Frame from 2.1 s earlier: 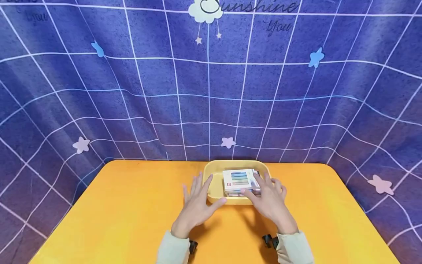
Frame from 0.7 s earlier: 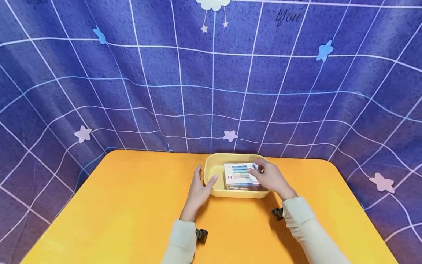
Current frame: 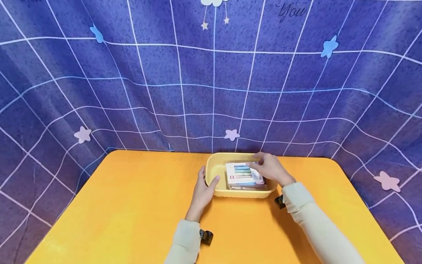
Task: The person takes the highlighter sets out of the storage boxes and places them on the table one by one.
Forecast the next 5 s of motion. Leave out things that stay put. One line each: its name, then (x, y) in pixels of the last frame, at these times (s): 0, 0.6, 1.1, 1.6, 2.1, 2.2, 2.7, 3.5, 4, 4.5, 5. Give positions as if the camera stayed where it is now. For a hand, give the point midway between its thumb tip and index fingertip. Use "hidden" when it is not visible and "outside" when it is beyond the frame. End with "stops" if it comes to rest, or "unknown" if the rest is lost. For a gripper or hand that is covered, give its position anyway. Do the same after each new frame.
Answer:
white box of pastel highlighters: (242, 173) (242, 173) (242, 173) (241, 175) (240, 177) (240, 178) (239, 179) (236, 182) stops
right hand: (246, 161) (246, 163) (246, 164) (247, 168) (246, 173) (246, 174) (246, 176) (243, 175) (242, 178) stops

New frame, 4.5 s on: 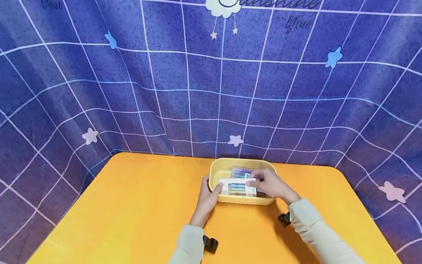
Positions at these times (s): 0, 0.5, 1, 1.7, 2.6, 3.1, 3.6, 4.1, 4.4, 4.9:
white box of pastel highlighters: (237, 188) (238, 187) (237, 185) (239, 180) (241, 179) (242, 183) (242, 189) (240, 197) (240, 202) (240, 211)
right hand: (246, 185) (245, 185) (243, 181) (246, 177) (250, 178) (252, 185) (253, 191) (251, 200) (251, 204) (251, 215)

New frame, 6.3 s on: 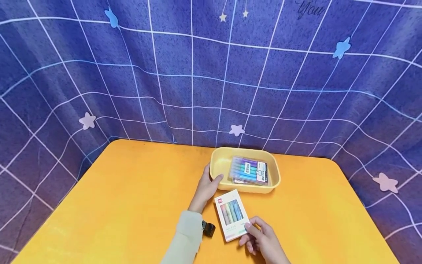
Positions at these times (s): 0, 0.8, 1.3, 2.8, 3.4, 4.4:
right hand: (241, 226) (234, 228) (232, 227) (236, 231) (238, 229) (249, 211)

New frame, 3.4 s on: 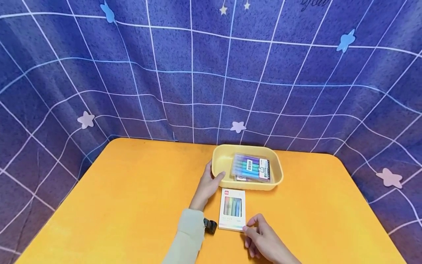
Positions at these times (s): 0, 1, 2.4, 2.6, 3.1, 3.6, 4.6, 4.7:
right hand: (240, 227) (252, 209) (262, 176) (262, 172) (261, 166) (259, 160) (259, 156) (259, 155)

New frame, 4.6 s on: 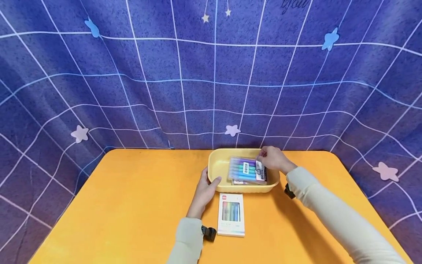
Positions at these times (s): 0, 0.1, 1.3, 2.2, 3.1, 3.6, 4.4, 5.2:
right hand: (254, 158) (254, 157) (246, 169) (246, 168) (247, 168) (250, 172) (250, 169) (251, 165)

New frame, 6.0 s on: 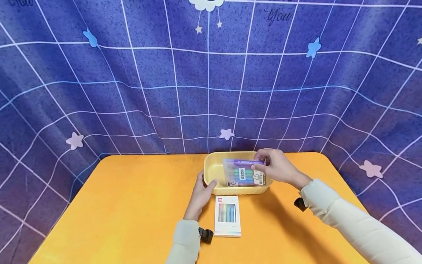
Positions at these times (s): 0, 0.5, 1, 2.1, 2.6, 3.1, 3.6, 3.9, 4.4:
clear pack of blue, green and purple highlighters: (244, 172) (247, 173) (248, 176) (251, 187) (253, 193) (257, 206) (258, 213) (258, 216) (259, 217)
right hand: (249, 166) (251, 167) (254, 172) (261, 185) (263, 191) (267, 205) (268, 213) (268, 216) (271, 219)

